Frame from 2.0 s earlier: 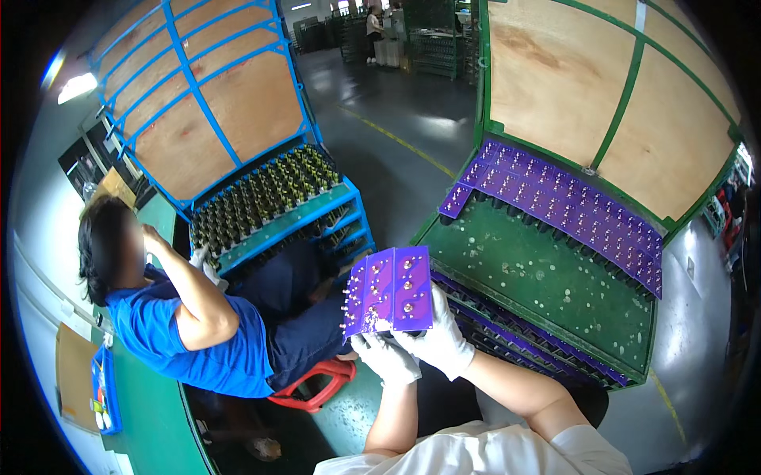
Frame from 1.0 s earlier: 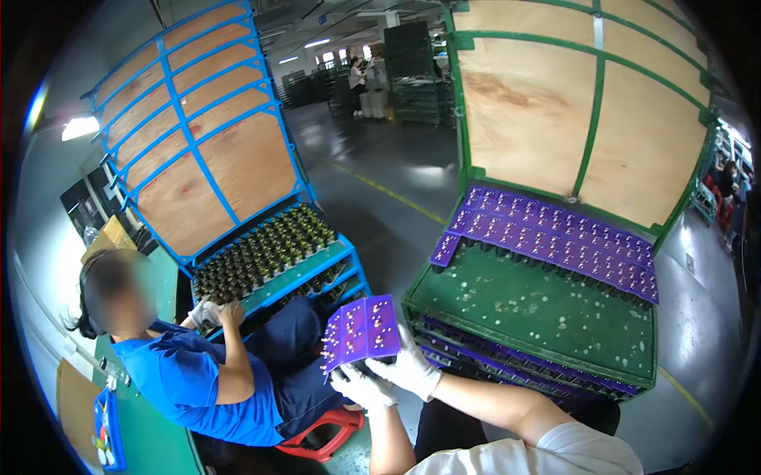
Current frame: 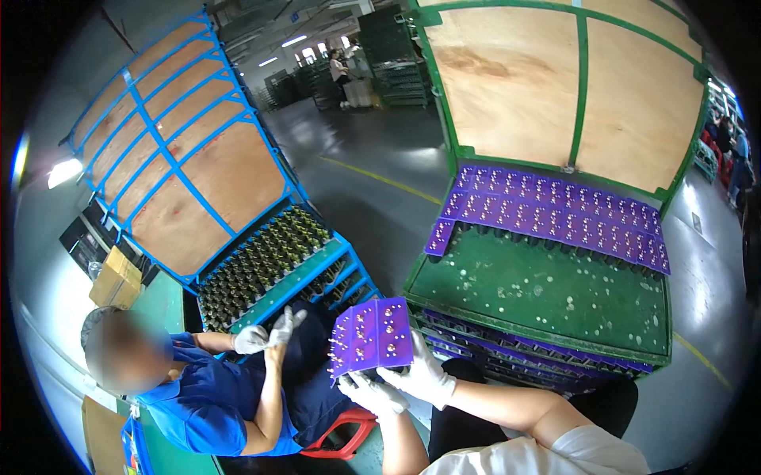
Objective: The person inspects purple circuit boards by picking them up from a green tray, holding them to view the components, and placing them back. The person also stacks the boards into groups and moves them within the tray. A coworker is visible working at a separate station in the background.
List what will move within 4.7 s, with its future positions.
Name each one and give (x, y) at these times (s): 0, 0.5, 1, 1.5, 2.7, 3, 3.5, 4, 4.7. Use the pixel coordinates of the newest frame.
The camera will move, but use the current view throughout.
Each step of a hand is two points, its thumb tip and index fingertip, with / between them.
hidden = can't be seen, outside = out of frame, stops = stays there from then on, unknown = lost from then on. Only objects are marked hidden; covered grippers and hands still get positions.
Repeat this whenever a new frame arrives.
bunch of purple circuit boards: (371, 336) (370, 334) (357, 344) (259, 317) hidden hidden hidden hidden hidden
left hand: (357, 372)/(342, 361) (368, 359)/(351, 357) (359, 369)/(338, 372) (341, 365)/(316, 360) (449, 266)/(428, 259) (448, 265)/(427, 259) (447, 268)/(426, 261) (447, 269)/(426, 261) (447, 268)/(424, 256)
right hand: (379, 370)/(392, 328) (388, 366)/(397, 327) (376, 369)/(375, 339) (390, 376)/(386, 351) (545, 326)/(564, 301) stops

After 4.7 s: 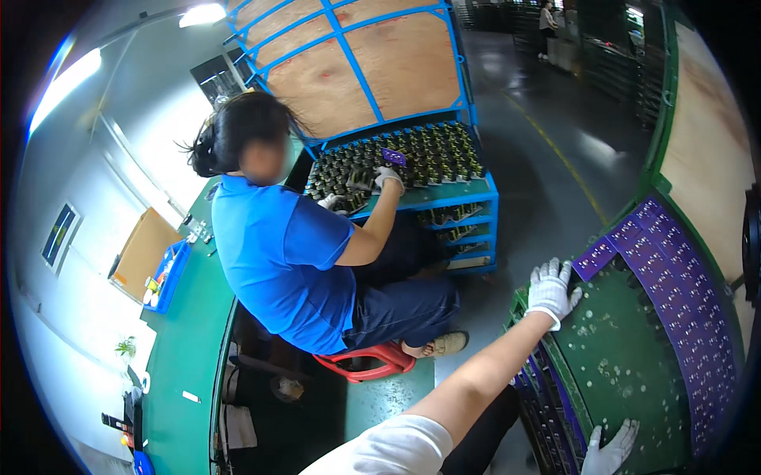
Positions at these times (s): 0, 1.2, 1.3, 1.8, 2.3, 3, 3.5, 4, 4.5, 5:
single purple circuit board: (593, 259) (573, 407) (570, 409) (551, 409) (525, 395) (478, 306) (425, 280) (419, 280) hidden hidden
left hand: (577, 292)/(565, 262) (554, 392)/(572, 360) (552, 392)/(570, 360) (537, 398)/(554, 354) (516, 388)/(534, 352) (491, 325)/(469, 309) (436, 295)/(423, 289) (433, 292)/(407, 274) (505, 315)/(491, 298) (605, 390)/(611, 370)

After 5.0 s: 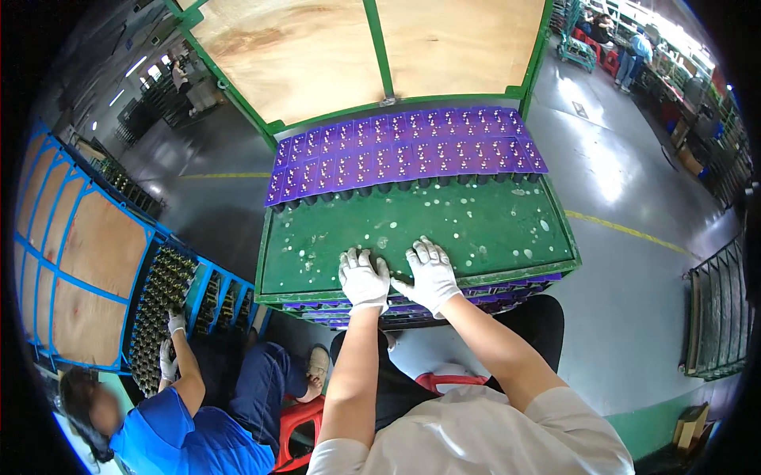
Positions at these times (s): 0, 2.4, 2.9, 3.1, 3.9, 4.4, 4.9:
row of purple circuit boards: (485, 157) (474, 163) (497, 177) (500, 186) (492, 231) (448, 250) (450, 291)
left hand: (380, 262)/(365, 251) (392, 254)/(374, 243) (378, 260)/(362, 249) (378, 260)/(362, 249) (449, 257)/(444, 242) (438, 294)/(418, 273) (417, 330)/(418, 283)
right hand: (396, 282)/(412, 250) (531, 170)/(542, 155) (517, 204)/(535, 191) (522, 214)/(536, 198) (519, 246)/(537, 234) (493, 262)/(495, 256) (499, 279)/(479, 263)

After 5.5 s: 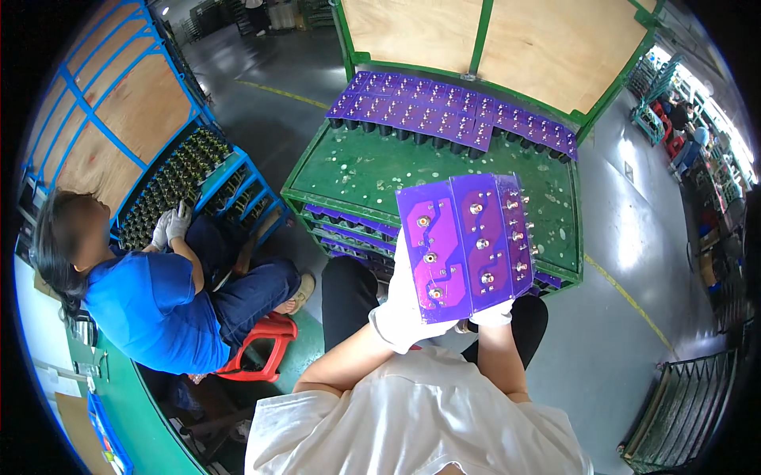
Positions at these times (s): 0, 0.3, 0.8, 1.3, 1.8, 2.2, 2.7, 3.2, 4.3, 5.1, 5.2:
row of purple circuit boards: (468, 246) (463, 243) (465, 248) (468, 252) (460, 246) (457, 247) (458, 248) (461, 246) (459, 236) (464, 229) (463, 229)
left hand: (458, 262)/(450, 220) (454, 263)/(447, 221) (455, 261)/(447, 221) (440, 248)/(453, 224) (393, 232)/(450, 218) (384, 239)/(436, 225) (389, 238)/(437, 225) (389, 242)/(426, 230) (378, 243)/(407, 225) (380, 252)/(383, 229) (374, 253)/(380, 231)
right hand: (511, 264)/(498, 241) (512, 261)/(502, 237) (504, 259)/(495, 239) (506, 260)/(496, 238) (513, 254)/(503, 232) (524, 259)/(513, 233) (518, 269)/(517, 245) (498, 269)/(511, 248) (508, 263)/(525, 241) (489, 260)/(530, 241) (486, 261)/(531, 242)

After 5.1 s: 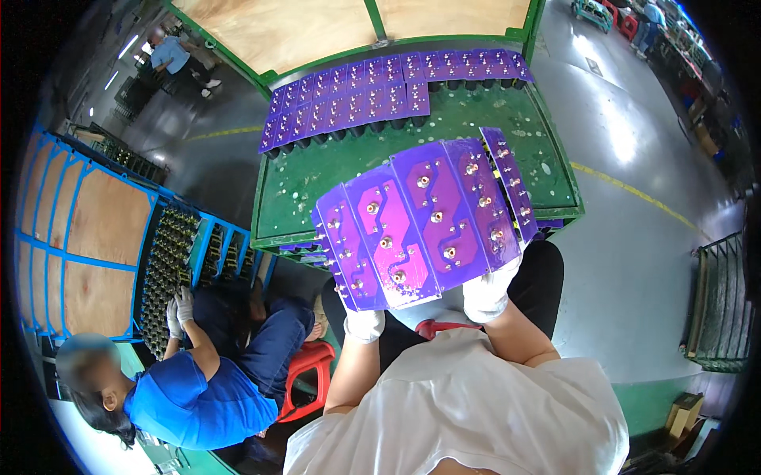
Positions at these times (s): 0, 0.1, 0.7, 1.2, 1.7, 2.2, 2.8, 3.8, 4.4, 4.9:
row of purple circuit boards: (426, 220) (426, 219) (437, 237) (435, 237) (434, 235) (425, 234) (403, 219) (378, 210) (354, 215) (347, 234)
left hand: (355, 274)/(351, 247) (351, 276)/(350, 249) (349, 273)/(366, 257) (349, 274)/(363, 262) (348, 272)/(365, 257) (341, 277)/(361, 249) (353, 258)/(341, 234) (343, 255)/(329, 232) (321, 252)/(313, 228) (316, 258)/(306, 238)
right hand: (460, 250)/(502, 209) (457, 253)/(503, 211) (466, 270)/(488, 231) (460, 282)/(485, 232) (454, 286)/(475, 234) (427, 279)/(449, 235) (413, 267)/(429, 229) (387, 263)/(404, 208) (360, 271)/(372, 212) (355, 291)/(353, 235)

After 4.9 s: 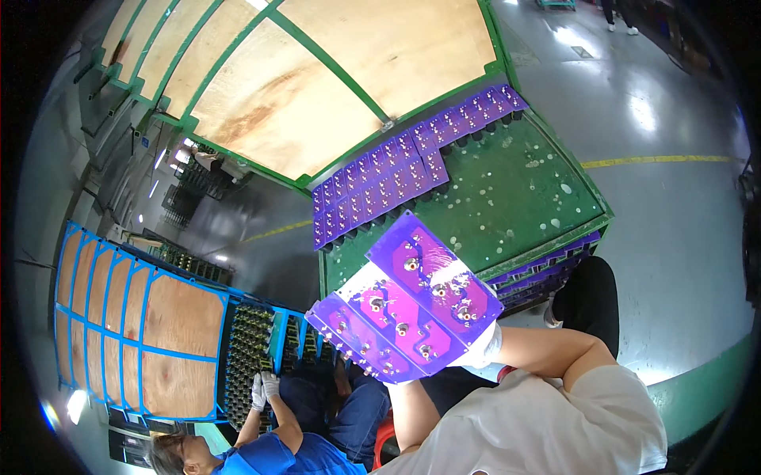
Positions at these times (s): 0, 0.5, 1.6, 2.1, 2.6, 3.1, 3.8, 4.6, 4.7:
row of purple circuit boards: (402, 306) (404, 305) (429, 253) (437, 245) (426, 249) (417, 259) (409, 258) (428, 244) (425, 245)
pair of purple circuit boards: hidden hidden hidden hidden hidden (387, 283) (380, 279) (346, 266) (324, 284)
left hand: (382, 331)/(372, 315) (381, 333)/(371, 319) (429, 298)/(422, 290) (442, 280)/(434, 270) (424, 284)/(413, 271) (396, 298)/(374, 302) (411, 288)/(383, 288) (358, 290)/(341, 278) (345, 291)/(328, 287)
right hand: (410, 352)/(399, 308) (416, 354)/(408, 310) (482, 247)/(488, 231) (486, 235)/(488, 231) (470, 237)/(474, 231) (458, 255)/(462, 227) (430, 295)/(429, 267) (423, 284)/(424, 258) (424, 282)/(425, 259)

